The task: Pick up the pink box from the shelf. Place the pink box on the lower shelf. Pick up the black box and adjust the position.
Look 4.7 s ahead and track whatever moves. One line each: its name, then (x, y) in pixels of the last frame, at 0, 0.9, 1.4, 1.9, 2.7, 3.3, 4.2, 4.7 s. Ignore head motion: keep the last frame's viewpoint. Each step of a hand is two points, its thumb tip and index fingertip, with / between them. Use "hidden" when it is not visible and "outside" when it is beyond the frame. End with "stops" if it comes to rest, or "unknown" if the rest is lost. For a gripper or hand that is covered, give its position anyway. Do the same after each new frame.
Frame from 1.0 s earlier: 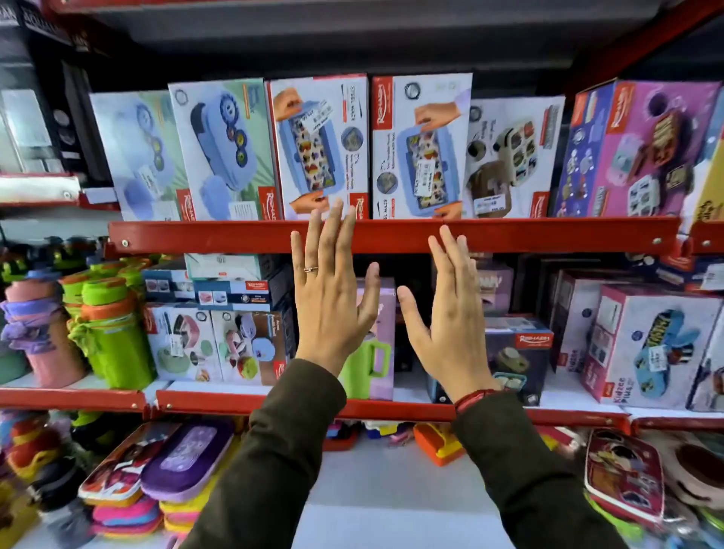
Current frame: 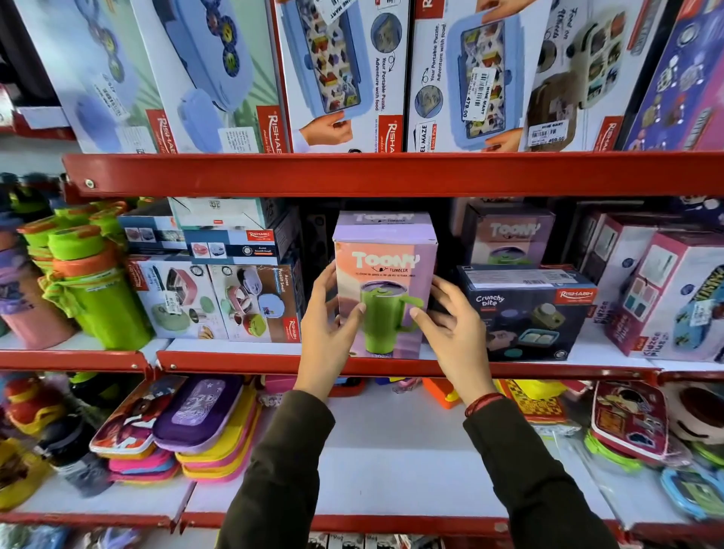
pink Toony tumbler box: (385, 289) (411, 413) (419, 423) (424, 444) (432, 450) stops
black Crunchy Bite box: (526, 314) (526, 314) (526, 314) (526, 314) (526, 314) (520, 312) (391, 313) (388, 315)
left hand: (361, 307)/(340, 264) (387, 426)/(361, 374) (406, 457)/(384, 406) (404, 472)/(389, 424) (434, 372)/(438, 341) (475, 325)/(453, 287) (343, 329)/(328, 294) (340, 330)/(322, 294)
right hand: (415, 313)/(428, 276) (446, 428)/(464, 391) (450, 459)/(456, 415) (456, 473)/(455, 438) (553, 363)/(544, 349) (568, 324)/(580, 301) (436, 322)/(452, 298) (432, 325)/(449, 300)

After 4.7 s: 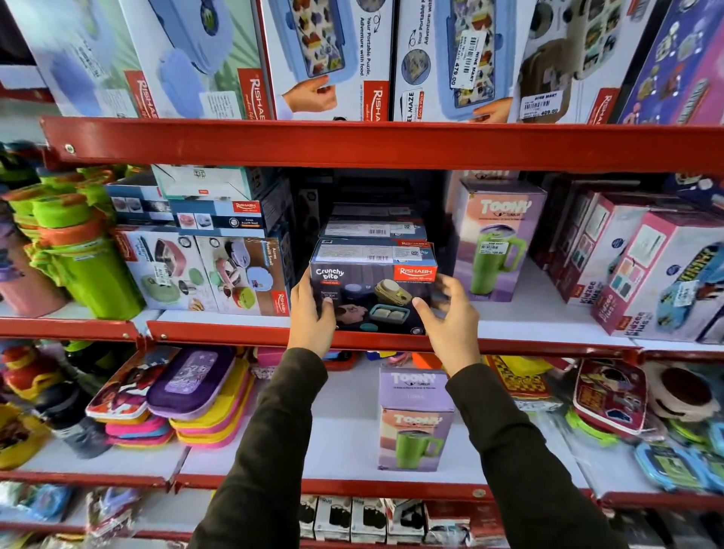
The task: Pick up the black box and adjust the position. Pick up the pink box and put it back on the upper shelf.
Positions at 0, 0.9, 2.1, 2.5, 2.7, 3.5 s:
pink Toony tumbler box: (414, 421) (414, 424) (530, 233) (522, 265) (510, 270) (507, 270)
left hand: (326, 303)/(309, 268) (394, 446)/(380, 406) (506, 252)/(481, 210) (509, 267)/(480, 231) (502, 265)/(472, 235) (489, 262)/(474, 234)
right hand: (417, 300)/(436, 276) (445, 454)/(451, 421) (571, 269)/(605, 229) (560, 286)/(583, 249) (553, 284)/(571, 250) (545, 275)/(567, 250)

